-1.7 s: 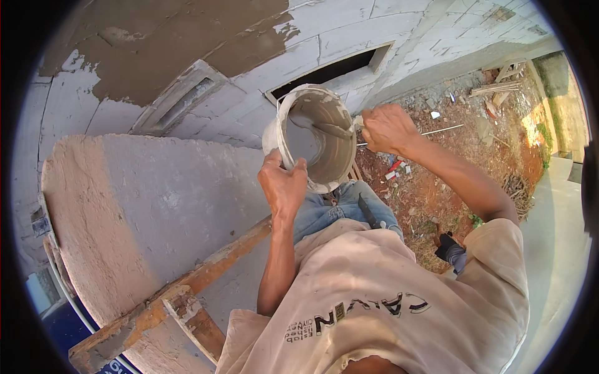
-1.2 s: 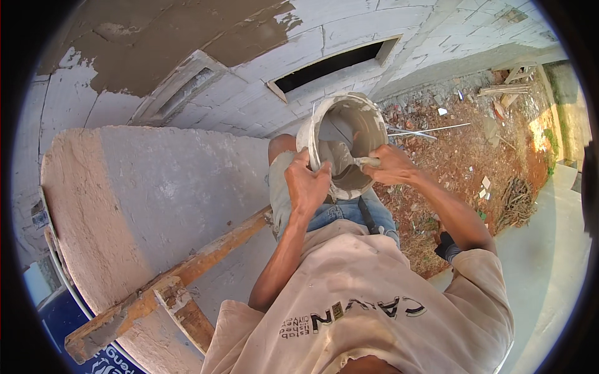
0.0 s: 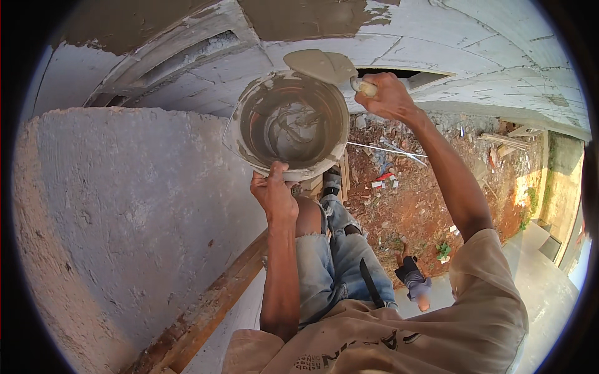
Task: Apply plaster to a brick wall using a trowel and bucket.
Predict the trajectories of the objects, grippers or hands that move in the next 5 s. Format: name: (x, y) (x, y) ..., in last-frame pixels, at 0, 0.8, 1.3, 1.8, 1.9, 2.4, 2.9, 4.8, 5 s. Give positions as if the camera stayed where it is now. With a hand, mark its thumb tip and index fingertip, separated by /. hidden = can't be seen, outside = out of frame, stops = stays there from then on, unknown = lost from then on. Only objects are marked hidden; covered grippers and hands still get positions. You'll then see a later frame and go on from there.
plaster-coated bucket: (289, 123) (276, 137) (287, 134) (284, 137) (281, 140) (286, 137) (286, 137) (301, 134) (319, 137)
pointed trowel with wooden handle: (332, 70) (312, 46) (335, 51) (349, 44) (354, 33) (320, 40) (312, 17) (388, 60) (375, 135)
left hand: (282, 161)/(276, 156) (274, 168)/(266, 166) (278, 164)/(271, 160) (276, 165)/(270, 158) (275, 166)/(268, 159) (279, 164)/(273, 155) (279, 161)/(273, 153) (283, 153)/(279, 146) (301, 156)/(296, 149)
right hand: (359, 94)/(368, 92) (333, 62)/(345, 61) (355, 68)/(365, 66) (371, 64)/(380, 60) (370, 61)/(379, 58) (343, 58)/(357, 57) (338, 47)/(355, 51) (419, 84)/(424, 76) (410, 131)/(409, 115)

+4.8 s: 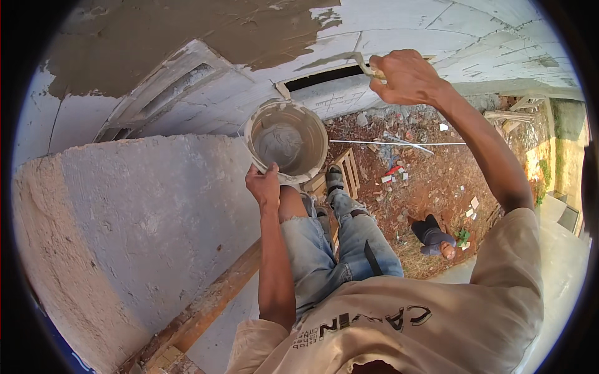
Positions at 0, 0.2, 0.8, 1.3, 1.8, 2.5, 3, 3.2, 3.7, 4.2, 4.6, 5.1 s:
plaster-coated bucket: (285, 141) (299, 141) (331, 156) (340, 170) (316, 155) (296, 166) (274, 179) (278, 177) (261, 185) (252, 202) (253, 191) (261, 200)
pointed trowel with wooden handle: (342, 59) (350, 130) (335, 167) (358, 179) (384, 166) (375, 32) outside outside hidden outside hidden hidden
left hand: (272, 161)/(268, 155) (285, 160)/(281, 155) (322, 177)/(308, 167) (317, 197)/(315, 182) (297, 194)/(293, 182) (278, 212)/(271, 199) (262, 226)/(257, 215) (263, 226)/(255, 212) (253, 239)/(240, 221) (245, 254)/(234, 239) (246, 246)/(234, 230) (249, 250)/(239, 237)
right hand: (374, 73)/(381, 65) (383, 119)/(380, 105) (366, 166)/(370, 160) (384, 192)/(388, 183) (396, 184)/(397, 173) (397, 66)/(401, 63) outside/(418, 8) (401, 12)/(412, 18) unknown

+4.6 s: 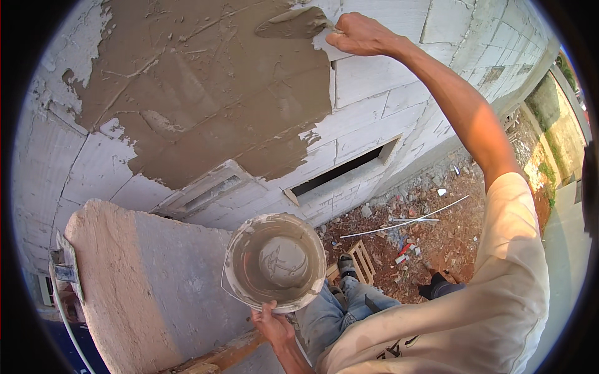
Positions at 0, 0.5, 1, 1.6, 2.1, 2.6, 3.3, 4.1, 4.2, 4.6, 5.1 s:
plaster-coated bucket: (275, 262) (281, 266) (281, 251) (281, 249) (282, 250) (298, 253) (319, 251) (317, 239) (309, 239) (292, 233) (281, 229)
pointed trowel with wooden handle: (301, 23) (326, 18) (333, 224) (359, 239) (381, 243) (352, 245) (339, 220) (365, 253) (362, 257) (372, 261) (382, 256)
left hand: (272, 301)/(262, 290) (274, 303)/(267, 293) (274, 284)/(269, 280) (271, 278)/(268, 275) (274, 279)/(271, 278) (289, 283)/(286, 277) (315, 282)/(312, 275) (298, 271)/(296, 265) (289, 269)/(287, 265) (272, 256)/(273, 253) (260, 250)/(264, 251)
right hand: (336, 34)/(359, 36) (345, 32)/(356, 44) (359, 228)/(357, 218) (372, 262)/(371, 259) (392, 268)/(392, 262) (382, 259)/(386, 247) (375, 229)/(372, 214) (388, 265)/(388, 252) (384, 273)/(385, 260) (382, 285)/(390, 273) (387, 280)/(398, 270)

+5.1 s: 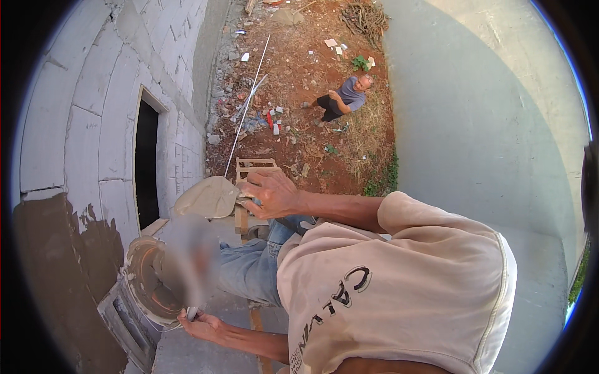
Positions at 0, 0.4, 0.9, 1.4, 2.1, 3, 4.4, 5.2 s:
plaster-coated bucket: (161, 280) (168, 285) (184, 298) (193, 316) (197, 316) (194, 308) (190, 287) (177, 293)
pointed trowel with wooden handle: (215, 197) (212, 196) (187, 182) (61, 177) (47, 158) (134, 205) (219, 265) (196, 227)
left hand: (177, 310)/(179, 305) (184, 313)/(185, 308) (208, 320)/(202, 321) (224, 339)/(215, 338) (226, 338)/(220, 339) (219, 330)/(215, 330) (210, 297)/(202, 299) (209, 318)/(206, 314)
right hand: (248, 201)/(241, 185) (244, 201)/(238, 184) (211, 180)/(205, 169) (79, 166)/(80, 158) (62, 162)/(65, 159) (146, 204)/(154, 203) (211, 245)/(207, 238) (219, 210)/(214, 204)

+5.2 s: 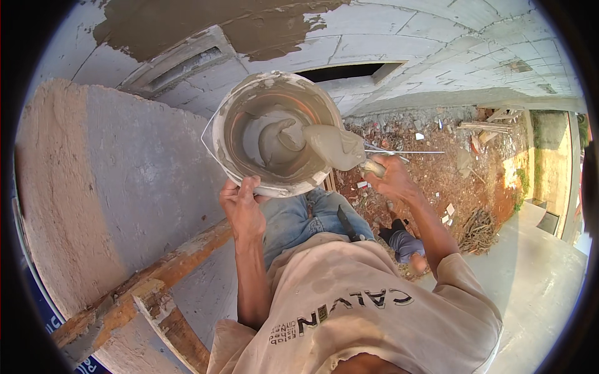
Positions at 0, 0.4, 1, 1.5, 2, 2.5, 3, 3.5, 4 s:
plaster-coated bucket: (278, 134) (273, 123) (246, 127) (227, 156) (246, 145) (238, 151) (244, 146) (239, 156) (243, 151)
pointed trowel with wooden handle: (342, 150) (360, 133) outside outside outside hidden hidden hidden outside
left hand: (250, 173)/(255, 170) (246, 167)/(248, 163) (222, 180)/(227, 177) (205, 210)/(213, 207) (223, 197)/(224, 190) (219, 199)/(224, 197) (221, 191)/(227, 191) (219, 197)/(222, 196) (227, 196)/(231, 194)
right hand: (369, 172)/(368, 165) (375, 161)/(375, 155) (419, 18)/(422, 15) outside outside unknown

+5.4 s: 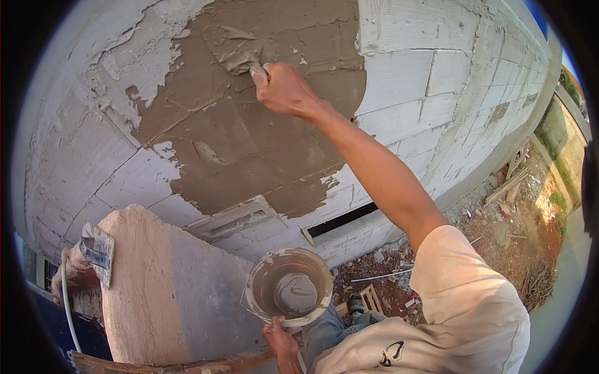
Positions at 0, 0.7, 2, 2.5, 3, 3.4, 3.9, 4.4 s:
plaster-coated bucket: (289, 287) (294, 288) (308, 277) (318, 276) (329, 282) (322, 284) (302, 284) (294, 289)
pointed trowel with wooden handle: (238, 52) (368, 186) (477, 255) (346, 308) (350, 265) (341, 236) (201, 174) (198, 178)
left hand: (277, 316)/(280, 316) (279, 316)/(283, 316) (287, 297)/(291, 300) (305, 301)/(306, 299) (313, 307)/(313, 303) (304, 308)/(306, 305) (294, 310)/(295, 307) (291, 312)/(292, 310)
right hand: (267, 67)/(277, 75) (379, 199)/(376, 207) (448, 281)/(452, 274) (374, 324)/(374, 317) (376, 278)/(375, 265) (367, 246)/(361, 232) (234, 187)/(237, 181) (226, 176)/(233, 168)

